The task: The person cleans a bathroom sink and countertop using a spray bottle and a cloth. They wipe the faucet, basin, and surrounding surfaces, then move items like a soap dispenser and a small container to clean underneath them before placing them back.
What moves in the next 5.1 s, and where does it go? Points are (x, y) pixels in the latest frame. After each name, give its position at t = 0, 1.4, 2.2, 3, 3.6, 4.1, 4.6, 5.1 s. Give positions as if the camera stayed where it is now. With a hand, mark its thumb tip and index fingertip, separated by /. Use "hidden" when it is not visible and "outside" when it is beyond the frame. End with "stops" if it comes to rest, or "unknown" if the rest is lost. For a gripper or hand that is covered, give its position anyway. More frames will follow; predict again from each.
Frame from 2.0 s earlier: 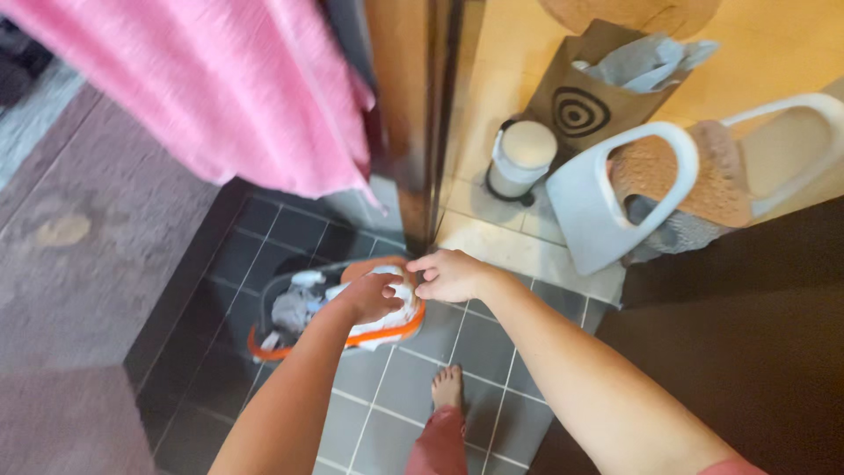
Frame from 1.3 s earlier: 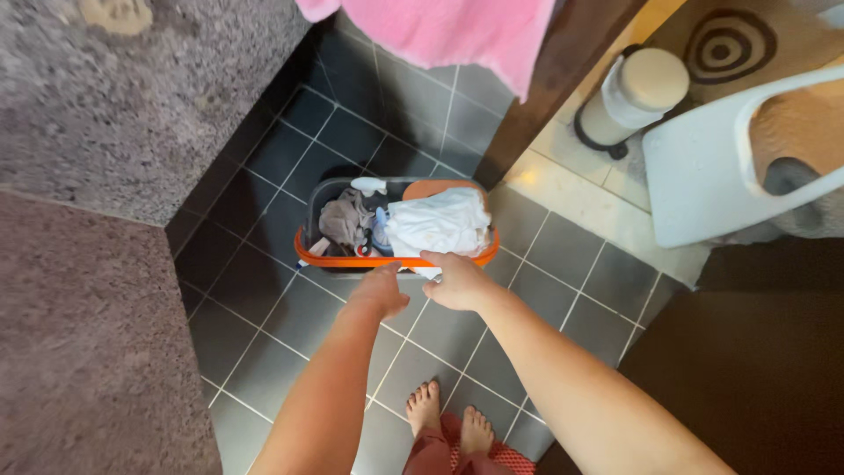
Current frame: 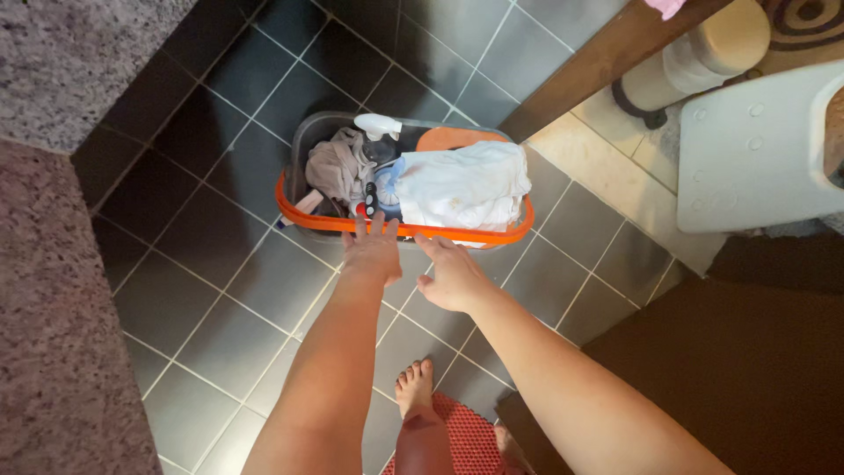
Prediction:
gray cleaning bucket with orange handle: (404, 182) (330, 278) (258, 361) (233, 402) (228, 371) (230, 356) (243, 363) (254, 330)
glass cleaner spray bottle with red label: (303, 207) (303, 207) (303, 207) (303, 207) (303, 207) (303, 207) (303, 207) outside
left hand: (385, 269)/(392, 217) (333, 334)/(329, 328) (215, 447)/(217, 435) outside outside outside outside outside
right hand: (422, 283)/(422, 235) (381, 334)/(342, 310) (217, 423)/(187, 419) outside outside/(163, 473) outside outside outside

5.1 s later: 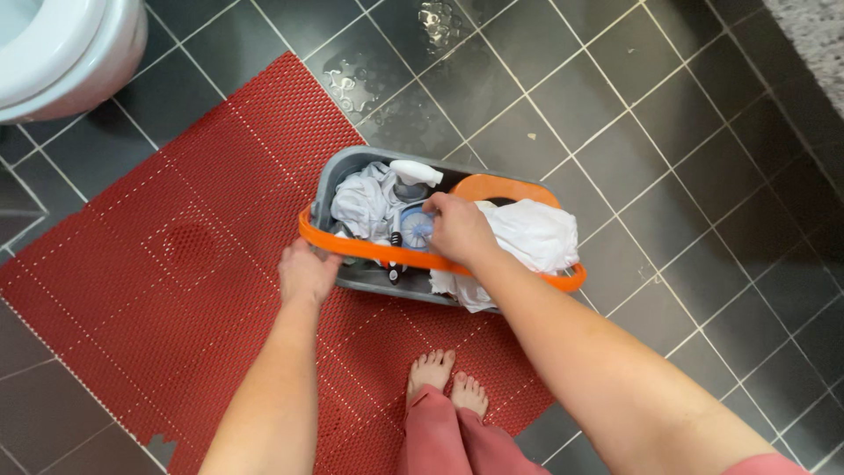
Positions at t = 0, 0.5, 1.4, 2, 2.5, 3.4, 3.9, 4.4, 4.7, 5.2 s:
glass cleaner spray bottle with red label: (340, 251) (353, 244) (424, 314) (515, 379) (746, 334) outside outside outside outside outside
white cleaning cloth: (521, 240) (539, 241) (513, 256) (513, 342) (700, 367) outside outside outside outside outside
left hand: (342, 252)/(308, 240) (341, 265)/(329, 255) (414, 304)/(416, 274) (466, 299)/(463, 275) (618, 223)/(606, 156) outside outside outside outside outside
right hand: (438, 217)/(429, 209) (474, 249)/(482, 220) (536, 233)/(541, 241) (490, 279)/(467, 249) (606, 235)/(603, 232) outside outside outside outside outside

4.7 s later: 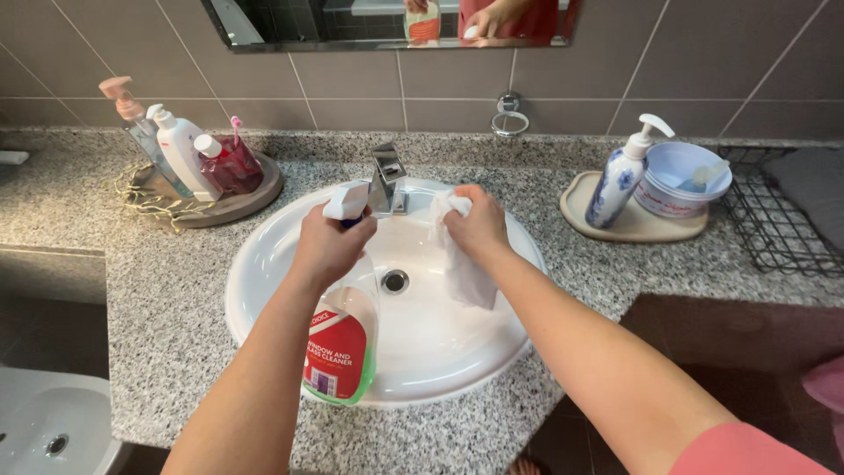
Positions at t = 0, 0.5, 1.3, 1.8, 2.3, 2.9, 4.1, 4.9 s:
glass cleaner spray bottle with red label: (343, 323) (393, 255) (407, 250) (404, 253) (399, 249) (409, 257) (417, 259) (414, 242)
white cleaning cloth: (464, 257) (438, 180) (432, 179) (409, 171) (407, 181) (416, 164) (408, 190) (430, 216)
left hand: (373, 222)/(368, 218) (402, 166)/(393, 172) (403, 169)/(389, 164) (402, 168)/(390, 171) (396, 166)/(383, 168) (402, 178)/(388, 178) (408, 185)/(396, 184) (403, 180)/(380, 153)
right hand: (451, 213)/(461, 191) (430, 136)/(434, 119) (393, 161)/(373, 151) (383, 126)/(373, 115) (388, 151)/(371, 138) (393, 124)/(382, 116) (392, 147)/(384, 126) (409, 169)/(401, 151)

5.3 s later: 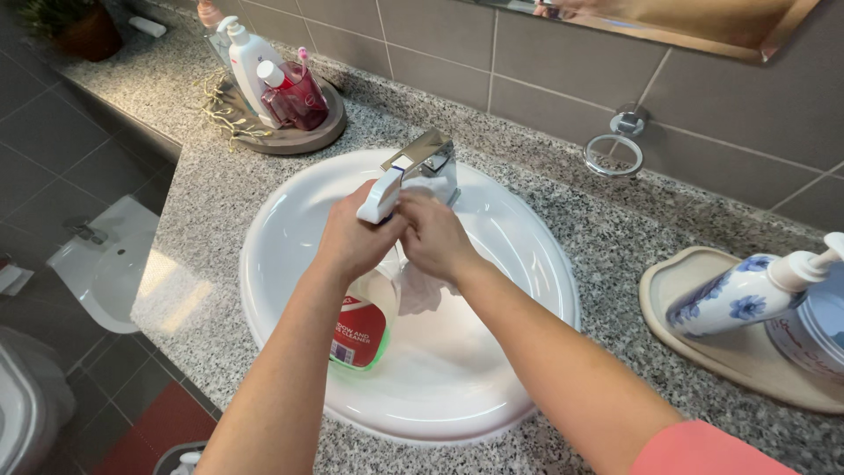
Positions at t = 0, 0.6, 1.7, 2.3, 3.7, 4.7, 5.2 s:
glass cleaner spray bottle with red label: (364, 301) (356, 295) (393, 335) (433, 308) (454, 295) (443, 303) (423, 305)
white cleaning cloth: (419, 274) (424, 259) (438, 231) (442, 245) (434, 187) (438, 235) (433, 226)
left hand: (402, 217)/(394, 189) (393, 204)/(384, 183) (402, 247)/(392, 220) (419, 238)/(401, 216) (443, 225)/(429, 216) (432, 231)/(417, 215) (419, 228)/(406, 211)
right hand: (402, 224)/(391, 207) (401, 213)/(387, 204) (454, 197)/(472, 160) (448, 221)/(446, 196) (437, 200)/(425, 175) (440, 220)/(450, 204) (435, 189)/(460, 177)

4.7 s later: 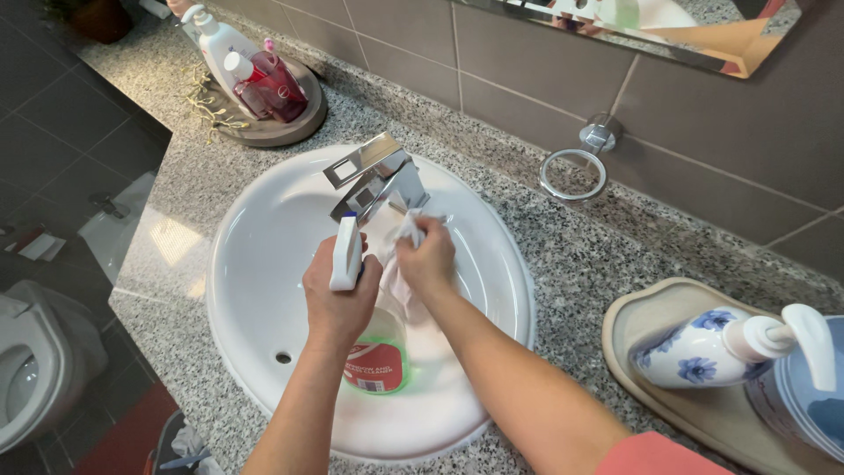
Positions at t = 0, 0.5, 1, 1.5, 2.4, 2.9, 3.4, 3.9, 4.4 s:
glass cleaner spray bottle with red label: (376, 336) (352, 339) (320, 302) (309, 308) (283, 309) (276, 306) (276, 286) (256, 277) (238, 256)
white cleaning cloth: (401, 251) (395, 242) (420, 191) (410, 204) (344, 269) (360, 254) (331, 306) (398, 195) (408, 254)
chrome faucet lever: (363, 158) (363, 158) (363, 158) (376, 178) (380, 152) (402, 176) stops
left hand: (370, 259)/(358, 241) (354, 257)/(343, 238) (340, 216)/(327, 172) (340, 231)/(340, 213) (314, 232)/(318, 200) (302, 229)/(302, 193) (304, 215)/(306, 183) (291, 214)/(300, 180) (276, 203)/(296, 174)
right hand: (403, 235)/(416, 219) (400, 203)/(426, 191) (416, 133)/(424, 108) (373, 163)/(360, 149) (351, 210)/(351, 188) (363, 200)/(369, 194) (335, 248)/(340, 240) (350, 198)/(366, 199) (368, 216)/(383, 211)

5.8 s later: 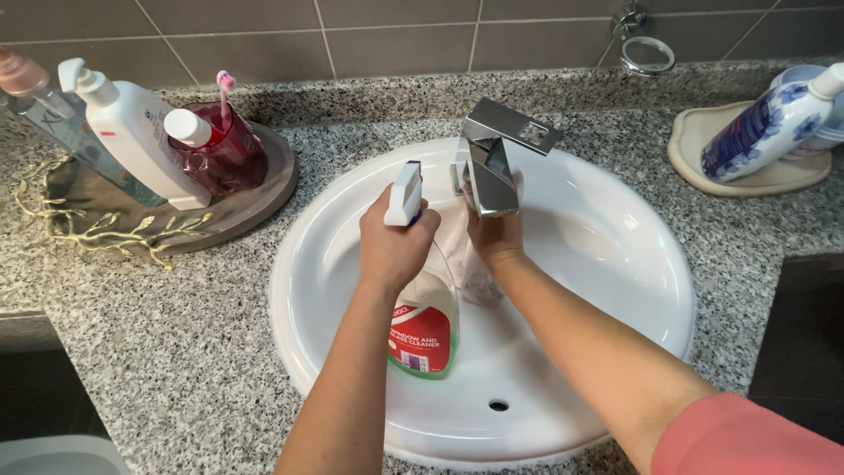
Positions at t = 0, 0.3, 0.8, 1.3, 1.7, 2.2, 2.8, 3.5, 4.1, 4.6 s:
glass cleaner spray bottle with red label: (421, 306) (407, 317) (373, 333) (317, 367) (296, 399) (286, 431) outside outside outside outside
white cleaning cloth: (466, 257) (454, 258) (430, 264) (403, 263) (393, 256) (410, 248) (408, 329) (523, 272) (453, 326) (506, 286)
left hand: (430, 214)/(420, 204) (409, 201)/(407, 206) (395, 201)/(390, 203) (362, 245)/(353, 238) (339, 269)/(334, 253) (328, 289)/(319, 276) (323, 332)/(314, 322) (379, 411)/(352, 387) (444, 450)/(415, 429) (500, 458)/(472, 444)
right hand: (469, 194)/(467, 182) (439, 216)/(448, 206) (399, 172)/(419, 150) (379, 193)/(366, 180) (389, 191)/(415, 156) (413, 176)/(411, 154) (353, 360)/(309, 329) (474, 293)/(469, 258) (390, 358)/(372, 326) (480, 310)/(486, 291)

